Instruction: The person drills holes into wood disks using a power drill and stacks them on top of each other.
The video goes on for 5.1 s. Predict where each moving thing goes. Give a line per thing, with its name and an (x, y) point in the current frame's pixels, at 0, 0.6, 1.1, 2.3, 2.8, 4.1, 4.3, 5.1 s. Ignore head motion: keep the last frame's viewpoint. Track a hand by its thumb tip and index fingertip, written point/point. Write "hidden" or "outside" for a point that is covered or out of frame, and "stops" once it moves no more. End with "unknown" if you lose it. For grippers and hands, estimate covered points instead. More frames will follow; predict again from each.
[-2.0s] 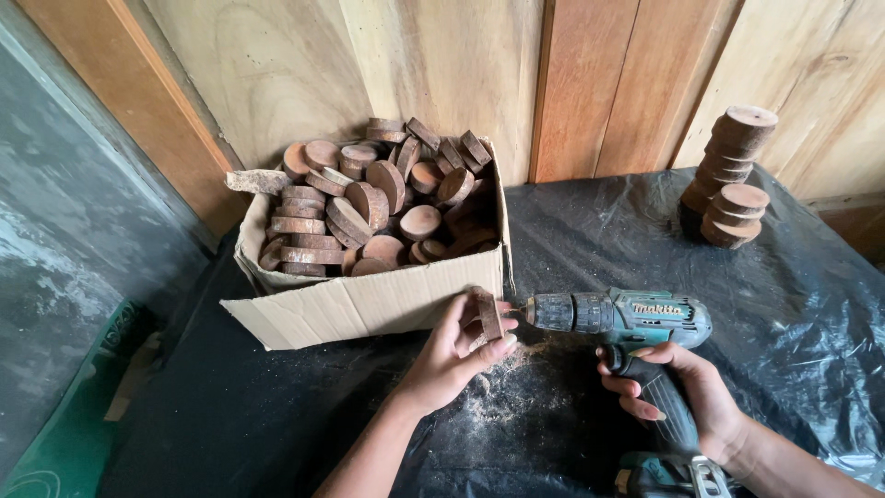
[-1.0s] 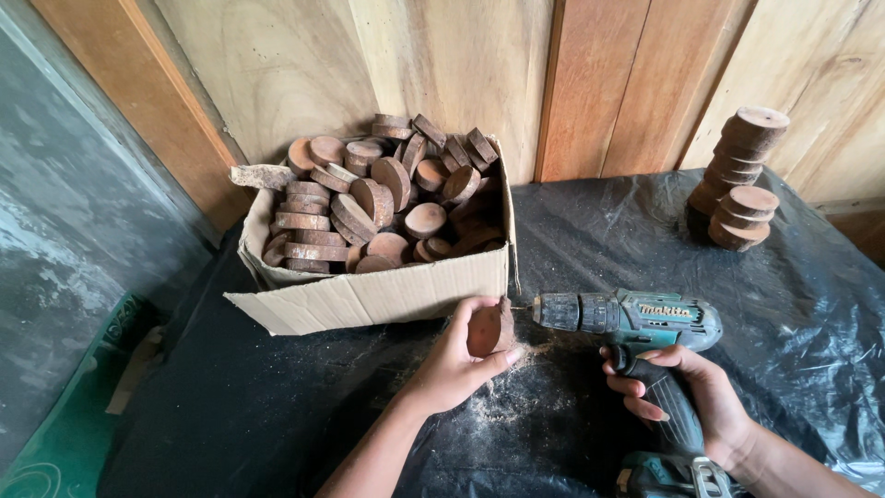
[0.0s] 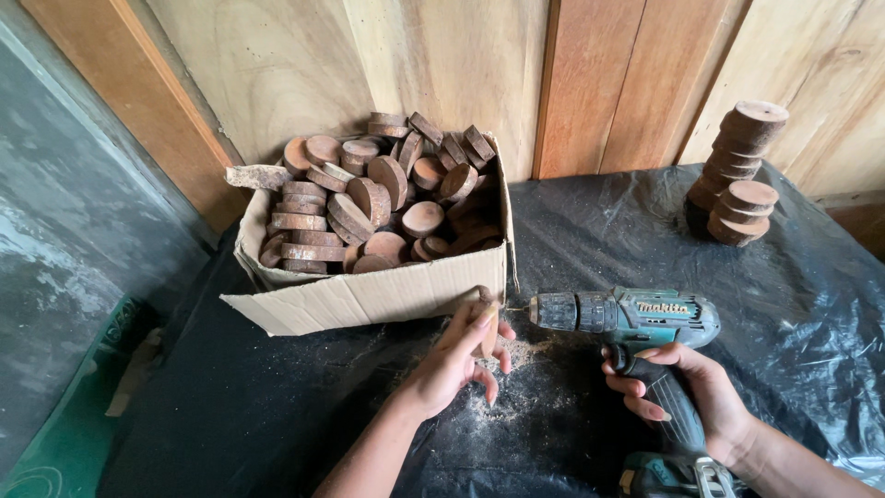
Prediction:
left hand: (492, 318)/(505, 317) (497, 325)/(502, 322) (508, 332)/(506, 328) (499, 328)/(509, 327) (503, 326)/(511, 327) (499, 326)/(513, 335) stops
right hand: (647, 356)/(605, 365) (640, 371)/(602, 365) stops

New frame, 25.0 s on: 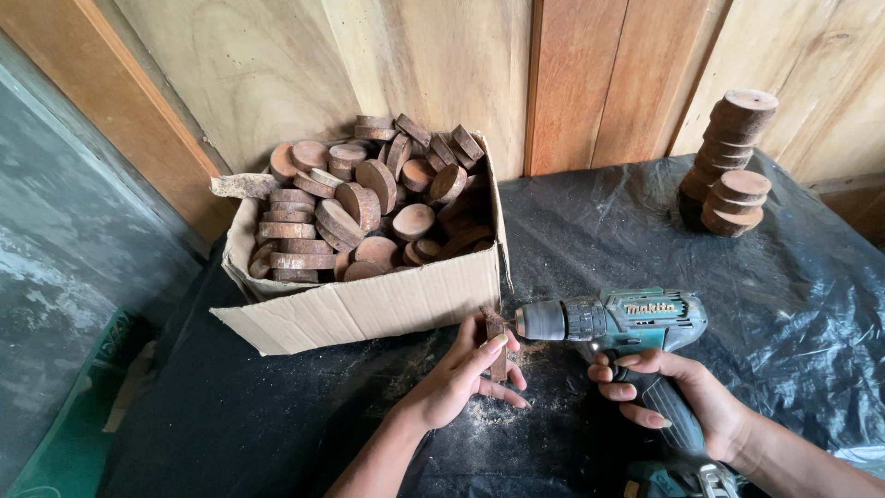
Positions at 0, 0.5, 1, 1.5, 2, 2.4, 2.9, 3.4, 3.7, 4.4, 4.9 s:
teal Makita cordless drill: (640, 350) (640, 351) (640, 350) (642, 350) (644, 350) (647, 350) (640, 347) (628, 354) (616, 372) (614, 389) (614, 389)
brown wood disk: (495, 344) (503, 347) (499, 345) (495, 343) (492, 341) (478, 329) (465, 327) (478, 339) (473, 337) (470, 341) (484, 361)
left hand: (503, 340)/(507, 341) (507, 347)/(512, 345) (506, 343)/(505, 346) (501, 341)/(504, 340) (499, 338)/(500, 340) (483, 325)/(487, 324) (455, 312)/(480, 308) (468, 317)/(500, 318) (465, 314)/(498, 316) (496, 374)/(512, 345) (504, 392)/(524, 361)
right hand: (627, 367)/(602, 369) (627, 369)/(601, 370) (626, 369)/(599, 370) (627, 367)/(604, 373) (628, 365)/(605, 370) (630, 360)/(612, 373) (621, 358)/(596, 364) (608, 343)/(579, 368) (602, 370)/(596, 399) (569, 343)/(570, 325) (490, 327)/(510, 352)

